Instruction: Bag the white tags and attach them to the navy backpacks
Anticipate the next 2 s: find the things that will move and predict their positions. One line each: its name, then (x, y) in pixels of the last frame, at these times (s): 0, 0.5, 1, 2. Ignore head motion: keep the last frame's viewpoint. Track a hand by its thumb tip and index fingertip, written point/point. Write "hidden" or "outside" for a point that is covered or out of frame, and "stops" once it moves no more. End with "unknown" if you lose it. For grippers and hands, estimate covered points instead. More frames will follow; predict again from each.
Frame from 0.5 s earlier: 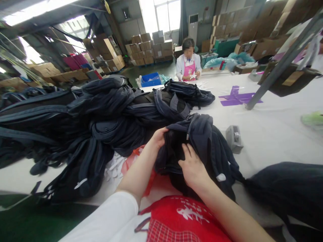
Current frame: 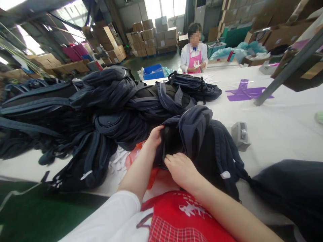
navy backpack: (199, 149) (196, 151) (196, 152) (210, 158)
left hand: (165, 127)/(170, 126) (179, 132)/(181, 136) (206, 145)/(207, 146) (218, 151)/(220, 152)
right hand: (170, 164)/(167, 166) (186, 166)/(183, 159) (207, 174)/(202, 160) unknown

